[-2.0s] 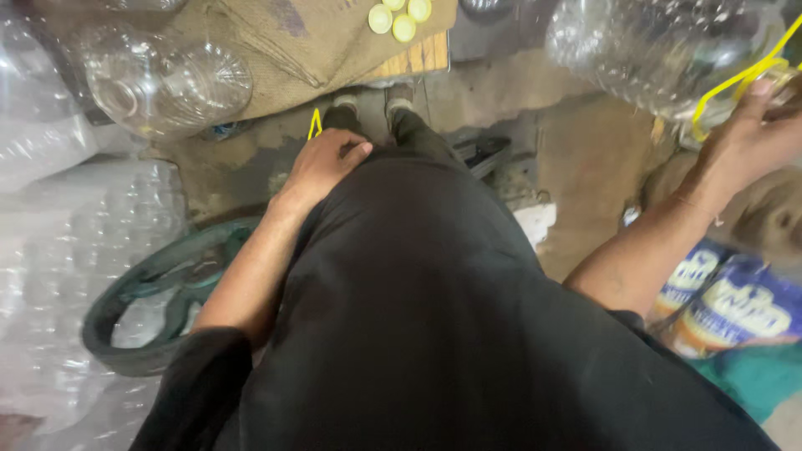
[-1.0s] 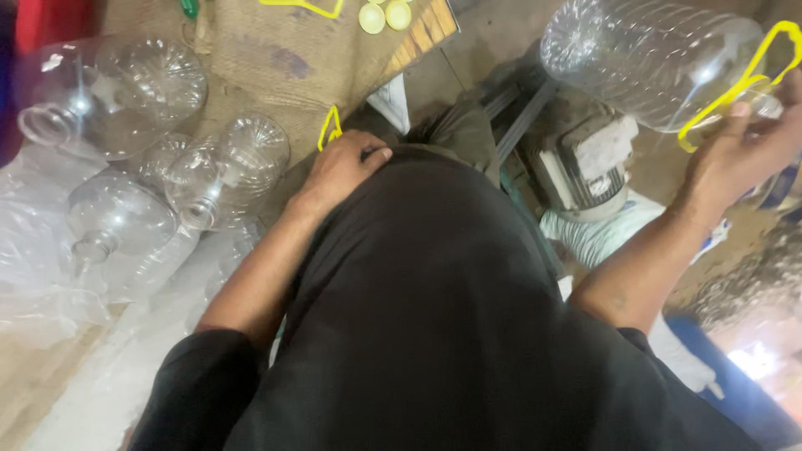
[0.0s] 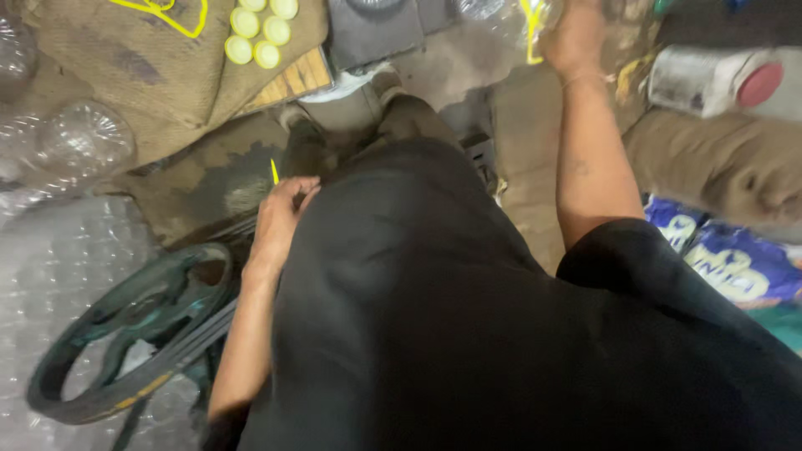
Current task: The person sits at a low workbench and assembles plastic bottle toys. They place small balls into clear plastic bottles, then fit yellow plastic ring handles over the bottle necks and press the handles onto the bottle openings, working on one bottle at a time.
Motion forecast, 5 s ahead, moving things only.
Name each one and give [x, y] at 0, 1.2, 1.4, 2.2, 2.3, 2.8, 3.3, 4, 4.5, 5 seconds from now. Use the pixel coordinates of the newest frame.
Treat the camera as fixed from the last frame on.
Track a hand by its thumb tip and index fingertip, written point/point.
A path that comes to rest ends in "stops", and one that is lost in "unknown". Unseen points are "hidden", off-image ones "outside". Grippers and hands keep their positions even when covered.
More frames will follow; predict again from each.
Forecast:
clear plastic bottle with attached yellow handle: [508, 15] [479, 5] outside outside outside outside stops
large ribbed clear plastic bottle: [373, 4] [373, 4] [373, 4] [373, 4] [373, 4] outside [798, 115] [652, 96] outside [355, 27]
yellow plastic ring handle: [274, 174] [306, 221] [300, 212] [280, 241] [274, 245] [263, 228] [217, 193] [165, 184] [210, 142] [270, 138]
left hand: [317, 192]/[313, 182] [354, 205]/[350, 215] [339, 221]/[326, 215] [287, 258]/[279, 259] [283, 260]/[277, 261] [266, 239]/[255, 234] [218, 201]/[210, 196] [167, 195]/[169, 191] [208, 165]/[213, 151] [264, 162]/[262, 145]
right hand: [560, 25]/outside [494, 9]/outside outside outside outside outside [749, 21]/[681, 67] [625, 81]/[566, 88] outside [371, 26]/outside

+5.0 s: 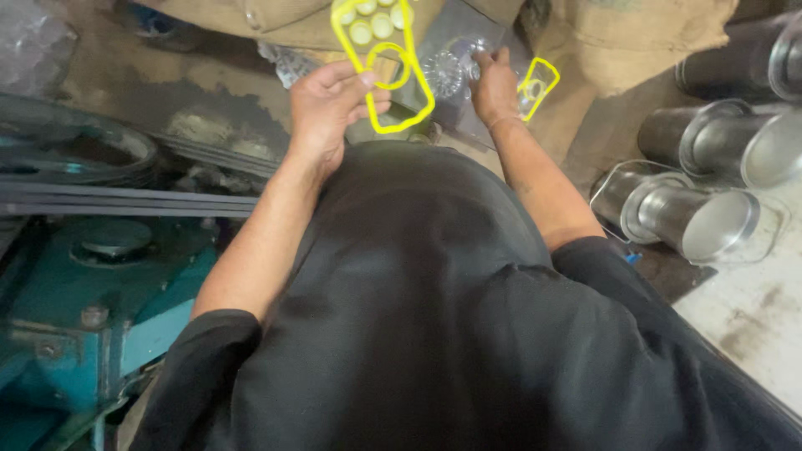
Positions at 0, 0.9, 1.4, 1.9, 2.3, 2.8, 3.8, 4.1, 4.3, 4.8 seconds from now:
large ribbed clear plastic bottle: [456, 73] [459, 62] [459, 62] [459, 62] [459, 62] [464, 51] [456, 56] [504, 73] [490, 83] [495, 73]
yellow plastic ring handle: [387, 66] [410, 84] [481, 72] [477, 68] [477, 70] [474, 59] [471, 67] [472, 77] [472, 93] [472, 95]
left hand: [369, 77]/[373, 67] [401, 85]/[402, 81] [360, 95]/[358, 92] [346, 99]/[346, 94] [341, 103]/[341, 98] [326, 108]/[328, 104] [465, 71]/[455, 58] [468, 70]/[460, 58] [471, 90]/[462, 79] [463, 87]/[462, 81]
right hand: [469, 80]/[471, 48] [402, 122]/[402, 73] [470, 86]/[481, 53] [462, 78]/[473, 55] [465, 77]/[475, 50] [467, 56]/[471, 44] [463, 96]/[474, 24] [497, 89]/[556, 65] [479, 96]/[490, 95] [483, 94]/[491, 94]

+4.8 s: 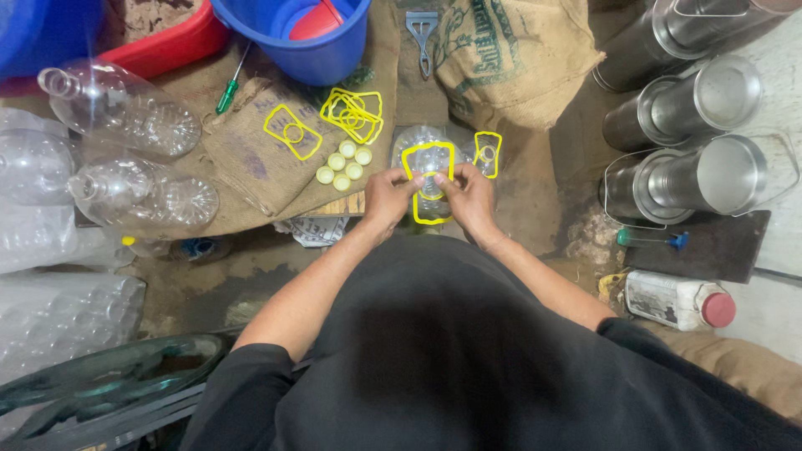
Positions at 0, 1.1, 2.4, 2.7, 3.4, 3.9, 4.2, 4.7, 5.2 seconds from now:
large ribbed clear plastic bottle: [429, 163] [424, 156] [438, 97] [442, 91] [473, 62] [408, 129] [412, 162] [417, 179] [409, 181]
yellow plastic ring handle: [430, 183] [423, 178] [424, 164] [420, 165] [425, 157] [469, 170] [530, 159] [540, 170] [525, 176]
left hand: [421, 181]/[418, 178] [409, 170]/[411, 170] [411, 159]/[385, 121] [408, 160]/[381, 114] [416, 152]/[398, 121] [289, 122]/[309, 103] [258, 132]/[314, 101] [280, 157]/[327, 134] [274, 158]/[315, 136]
right hand: [437, 178]/[443, 175] [437, 164]/[436, 171] [441, 156]/[451, 158] [433, 165]/[452, 157] [436, 157]/[448, 151] [491, 149]/[488, 158] [548, 120]/[528, 130] [549, 173]/[552, 153] [528, 182]/[535, 163]

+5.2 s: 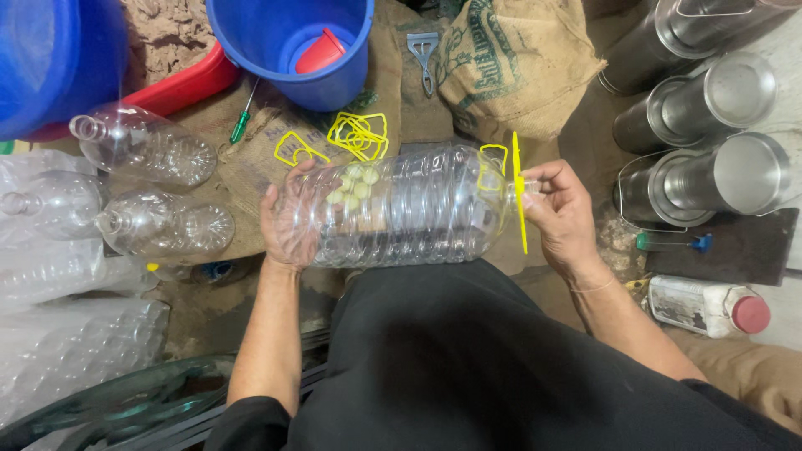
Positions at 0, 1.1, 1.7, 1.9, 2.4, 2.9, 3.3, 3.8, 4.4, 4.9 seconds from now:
large ribbed clear plastic bottle: [395, 205] [394, 211] [393, 217] [393, 219] [393, 215] [397, 214] [397, 217] [397, 216] [399, 166] [390, 183]
yellow plastic ring handle: [519, 192] [515, 198] [518, 209] [517, 209] [516, 206] [517, 204] [520, 208] [519, 211] [534, 193] [531, 209]
left hand: [270, 186]/[310, 162] [269, 187]/[310, 165] [271, 185]/[311, 165] [274, 185]/[314, 166] [275, 179]/[315, 164] [274, 184]/[317, 168] [274, 182]/[319, 167] [277, 176]/[321, 165] [263, 178]/[306, 157] [258, 193]/[269, 124]
right hand: [522, 197]/[528, 178] [517, 202]/[522, 183] [520, 211]/[521, 199] [520, 214]/[521, 203] [521, 216]/[524, 201] [532, 230]/[522, 189] [532, 234]/[525, 198] [532, 237]/[525, 198] [535, 208]/[529, 173] [530, 224]/[519, 191]

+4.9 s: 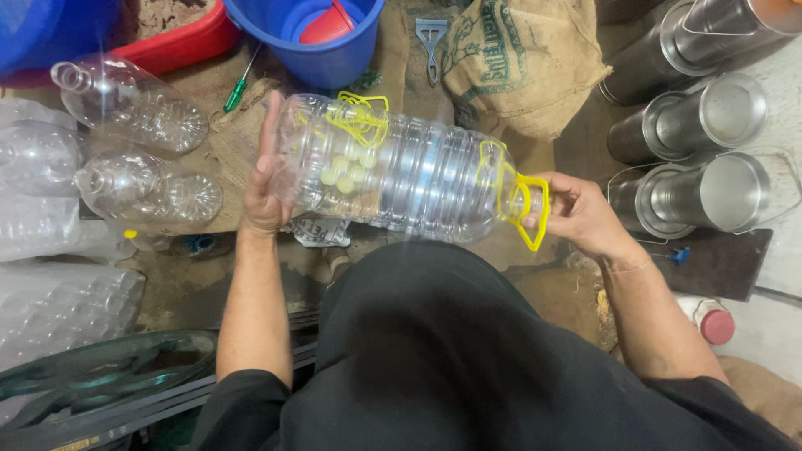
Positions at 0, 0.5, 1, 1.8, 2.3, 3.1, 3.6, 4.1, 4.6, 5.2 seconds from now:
large ribbed clear plastic bottle: [395, 169] [395, 185] [393, 187] [393, 191] [392, 191] [392, 192] [385, 194] [384, 200] [376, 193] [373, 194]
yellow plastic ring handle: [529, 207] [523, 216] [513, 200] [517, 194] [513, 193] [508, 195] [499, 195] [498, 207] [510, 210] [510, 208]
left hand: [264, 166]/[278, 98] [270, 171]/[293, 112] [262, 174]/[289, 126] [263, 171]/[291, 133] [262, 170]/[295, 136] [268, 165]/[302, 135] [276, 162]/[319, 148] [270, 169]/[311, 150] [245, 206]/[254, 128] [247, 207]/[256, 132]
right hand: [527, 221]/[519, 188] [518, 232]/[516, 200] [506, 214]/[506, 189] [520, 220]/[525, 180] [516, 221]/[525, 187] [506, 230]/[523, 191] [513, 225]/[511, 187] [505, 231]/[510, 197] [520, 195]/[512, 187] [517, 195]/[509, 189]

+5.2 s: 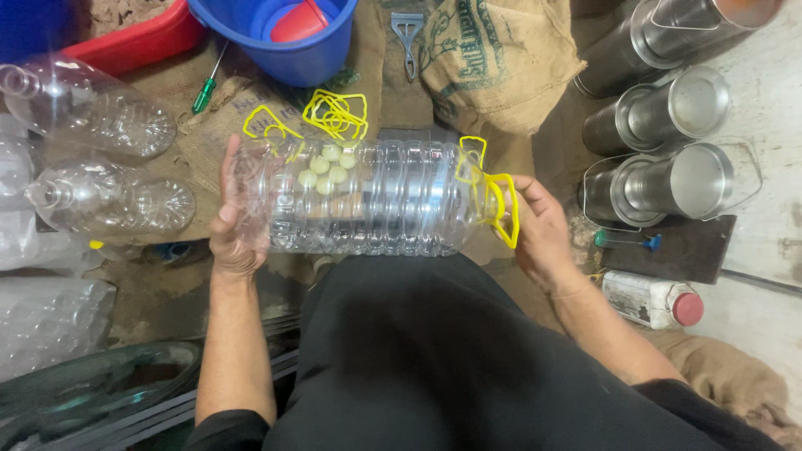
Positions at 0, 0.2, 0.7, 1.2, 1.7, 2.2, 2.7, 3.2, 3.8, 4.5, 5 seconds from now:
large ribbed clear plastic bottle: [361, 197] [366, 197] [369, 199] [395, 161] [363, 89] [354, 102] [362, 117] [359, 150] [351, 151] [373, 149] [380, 149]
yellow plastic ring handle: [500, 207] [506, 214] [509, 230] [490, 188] [413, 174] [396, 189] [397, 189] [393, 190] [395, 198] [387, 199] [401, 197]
left hand: [228, 216]/[235, 134] [234, 211]/[242, 127] [239, 197]/[252, 115] [255, 149]/[250, 128] [401, 197]/[393, 184] [380, 199]/[379, 198] [380, 203]/[382, 197] [383, 206]/[380, 200] [378, 205]/[377, 210] [375, 203]/[373, 206] [391, 215]/[382, 201]
right hand: [506, 193]/[498, 187] [513, 211]/[509, 196] [514, 228]/[518, 209] [496, 211]/[506, 178] [410, 205]/[427, 172] [389, 218]/[405, 188] [386, 210]/[410, 187] [387, 224]/[398, 191] [385, 228]/[401, 202] [381, 231]/[390, 205] [407, 223]/[406, 208]

